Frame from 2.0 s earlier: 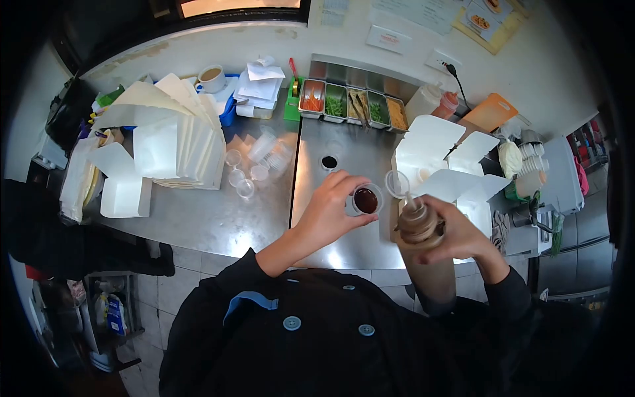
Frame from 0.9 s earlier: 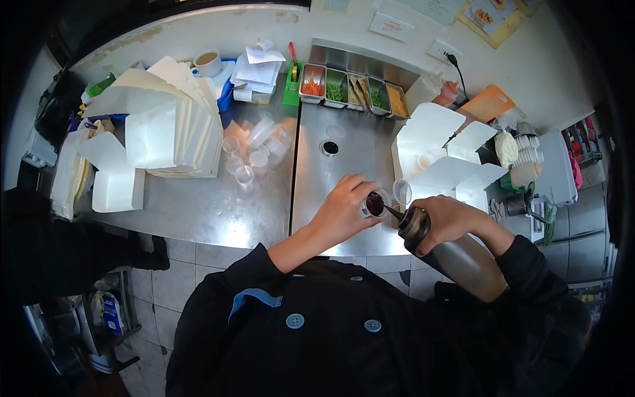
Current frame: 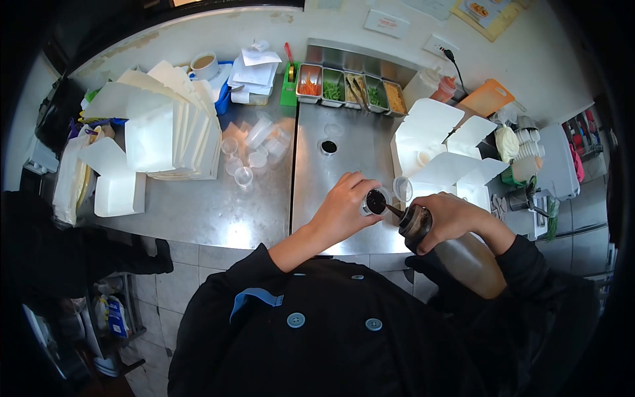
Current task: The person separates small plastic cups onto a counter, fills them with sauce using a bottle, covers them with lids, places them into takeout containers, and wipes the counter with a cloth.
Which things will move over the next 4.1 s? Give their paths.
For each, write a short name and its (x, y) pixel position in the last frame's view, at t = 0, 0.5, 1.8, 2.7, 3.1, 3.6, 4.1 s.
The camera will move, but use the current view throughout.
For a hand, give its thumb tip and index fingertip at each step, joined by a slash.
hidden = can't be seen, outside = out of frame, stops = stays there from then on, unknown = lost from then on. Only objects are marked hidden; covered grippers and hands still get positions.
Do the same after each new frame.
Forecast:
brown sauce squeeze bottle: (456, 253) (481, 198) (462, 96) (453, 96) stops
small plastic cup of dark sauce: (374, 201) (392, 171) (333, 193) (327, 198) (325, 198) (339, 195) (348, 186)
left hand: (379, 215)/(379, 185) (399, 188)/(395, 153) (339, 203)/(333, 183) (332, 208)/(333, 190) (326, 193)/(326, 191) (344, 200)/(344, 181) (356, 193)/(357, 168)
right hand: (423, 251)/(414, 218) (497, 196)/(500, 143) (454, 92)/(472, 80) (337, 212)/(332, 198) (340, 215)/(332, 197) (376, 215)/(370, 191) (502, 227)/(507, 220)

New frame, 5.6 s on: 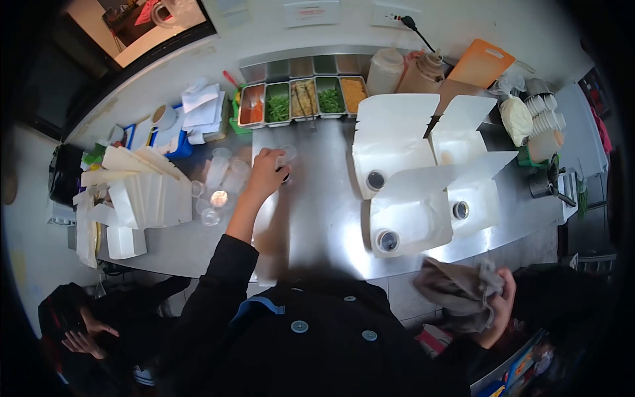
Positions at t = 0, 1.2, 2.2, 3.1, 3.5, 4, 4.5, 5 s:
small plastic cup of dark sauce: (283, 176) (292, 221) (300, 237) (299, 236) (316, 239) (470, 135) (447, 160) (450, 158)
grey wiping cloth: (458, 292) (518, 226) (513, 214) stops
left hand: (292, 170)/(286, 151) (297, 233)/(289, 212) (303, 249)/(286, 224) (293, 233)/(293, 229) (306, 240)/(302, 225) (325, 204)/(317, 188) stops
right hand: (486, 295)/(490, 277) (516, 231)/(527, 224) (305, 206)/(305, 196) (306, 261)/(294, 245) (322, 239)/(323, 237) (475, 133)/(475, 128) (453, 153)/(442, 149) (467, 131)/(456, 119)

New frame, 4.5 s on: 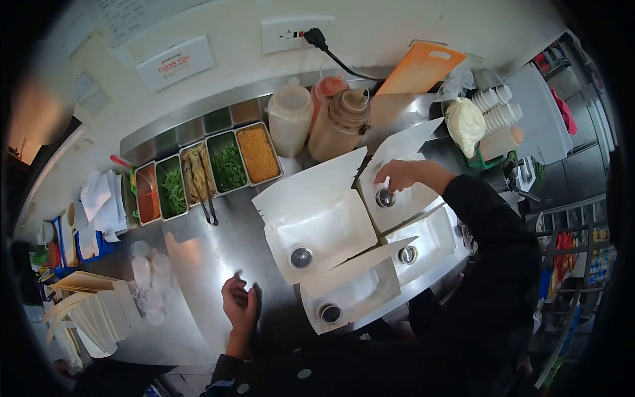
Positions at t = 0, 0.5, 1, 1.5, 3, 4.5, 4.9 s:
small plastic cup of dark sauce: (385, 198) (387, 222) hidden hidden hidden hidden hidden
left hand: (251, 291)/(234, 278) (252, 290)/(235, 277) (209, 348)/(234, 326) outside/(173, 379) (188, 381)/(193, 376) (174, 394)/(158, 384) (167, 382)/(142, 363)
right hand: (391, 191)/(378, 186) (408, 185)/(392, 168) (233, 382)/(209, 367) (171, 371)/(162, 350) (169, 378)/(166, 368) (148, 395)/(141, 384) (139, 374)/(138, 364)

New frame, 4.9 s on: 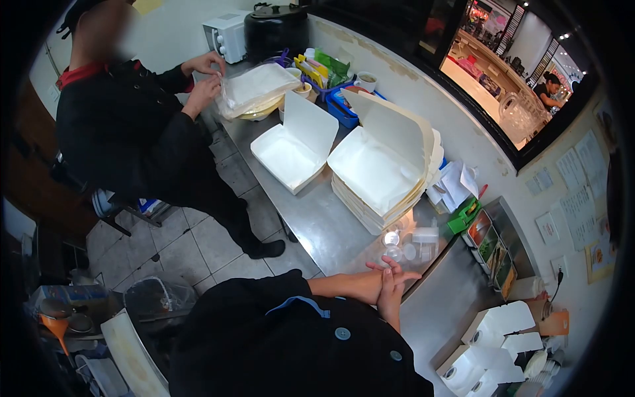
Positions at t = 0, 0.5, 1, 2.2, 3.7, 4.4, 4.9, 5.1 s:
empty clear hinged-lid cup: (392, 254) (392, 254) (386, 266) (380, 261) (382, 273) stops
empty clear hinged-lid cup: hidden hidden (398, 267) (407, 282) (422, 289) stops
empty clear hinged-lid cup: hidden hidden (400, 228) (400, 228) (417, 228) (403, 255) (413, 255) (413, 255)
left hand: (387, 300)/(416, 275) (371, 276)/(383, 255) (385, 277)/(389, 259) (377, 271)/(381, 251) (412, 237)/(414, 217) (391, 262)/(401, 244) (373, 284)/(376, 276) (374, 284)/(376, 282)
right hand: (387, 268)/(382, 260) (430, 262)/(436, 257) (400, 271)/(401, 258) (401, 280)/(406, 279) (418, 283)/(423, 283) (410, 286)/(415, 286) (412, 285)/(416, 285) (416, 283)/(420, 284)

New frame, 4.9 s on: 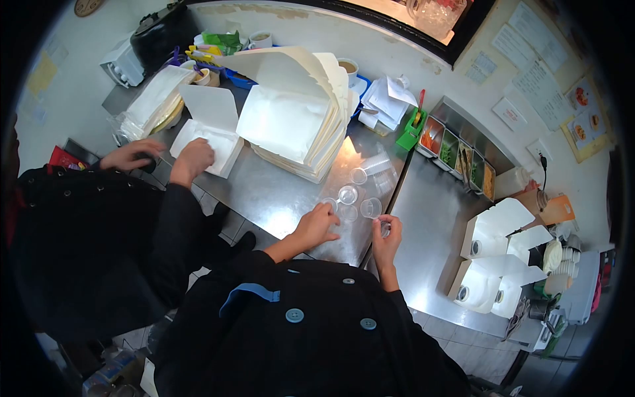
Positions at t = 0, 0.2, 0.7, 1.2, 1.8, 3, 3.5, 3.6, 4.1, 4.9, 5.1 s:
stack of clear plastic cups: (376, 165) (376, 165) (376, 165) (377, 167) (382, 178) (365, 207) (370, 213) (370, 213) (373, 220) (379, 227) (382, 226)
empty clear hinged-lid cup: (330, 218) (332, 219) (347, 197) hidden hidden hidden hidden hidden hidden hidden hidden
empty clear hinged-lid cup: (384, 226) (386, 225) (370, 202) hidden hidden hidden hidden hidden hidden hidden hidden
left hand: (335, 234)/(335, 225) (334, 234)/(336, 231) (343, 206)/(346, 200) (342, 207)/(349, 193) (382, 191)/(375, 168) (372, 227)/(348, 170) (379, 237)/(356, 177) (378, 236)/(355, 176) (380, 245)/(363, 183) (383, 253)/(373, 192) (382, 252)/(371, 190)
right hand: (377, 220)/(381, 219) (378, 217)/(383, 217) (366, 199)/(370, 196) (378, 168)/(390, 162) (390, 191)/(398, 183) (394, 229)/(400, 219) (386, 233)/(396, 226) (387, 233)/(397, 226) (384, 239)/(397, 230) (388, 246)/(402, 237) (393, 243)/(408, 235)

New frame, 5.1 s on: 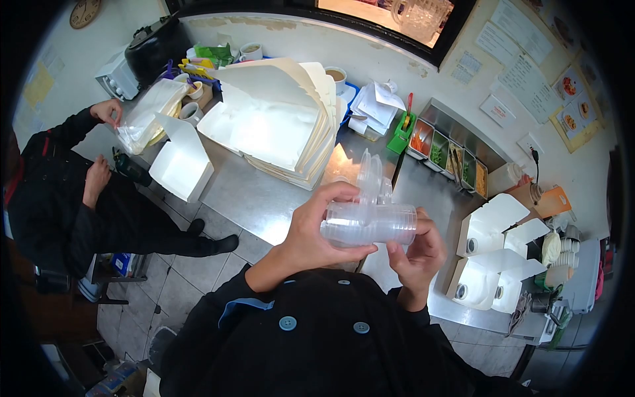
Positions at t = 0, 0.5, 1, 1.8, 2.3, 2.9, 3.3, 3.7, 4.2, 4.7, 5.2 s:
stack of clear plastic cups: (369, 224) (366, 221) (374, 219) (377, 216) (391, 205) (363, 204) (389, 188) (389, 171) (386, 166) (394, 177) (394, 177)
empty clear hinged-lid cup: hidden hidden hidden hidden (337, 205) (336, 199) (341, 189) (355, 166) (358, 167) (364, 168) (348, 185)
left hand: (372, 250)/(356, 191) (371, 249)/(356, 194) (370, 248)/(358, 195) (373, 246)/(363, 190) (357, 233)/(355, 174) (347, 199)/(348, 189) (342, 175)/(345, 174) (358, 163)/(353, 162) (353, 167)/(351, 163) (358, 162)/(358, 157) (342, 176)/(347, 168)
right hand: (382, 242)/(396, 233) (375, 242)/(392, 230) (381, 241)/(399, 229) (378, 240)/(402, 222) (391, 227)/(409, 191) (359, 212)/(371, 197) (378, 193)/(393, 185) (379, 184)/(394, 169) (379, 182)/(389, 170) (390, 158)/(389, 146) (342, 210)/(355, 184)

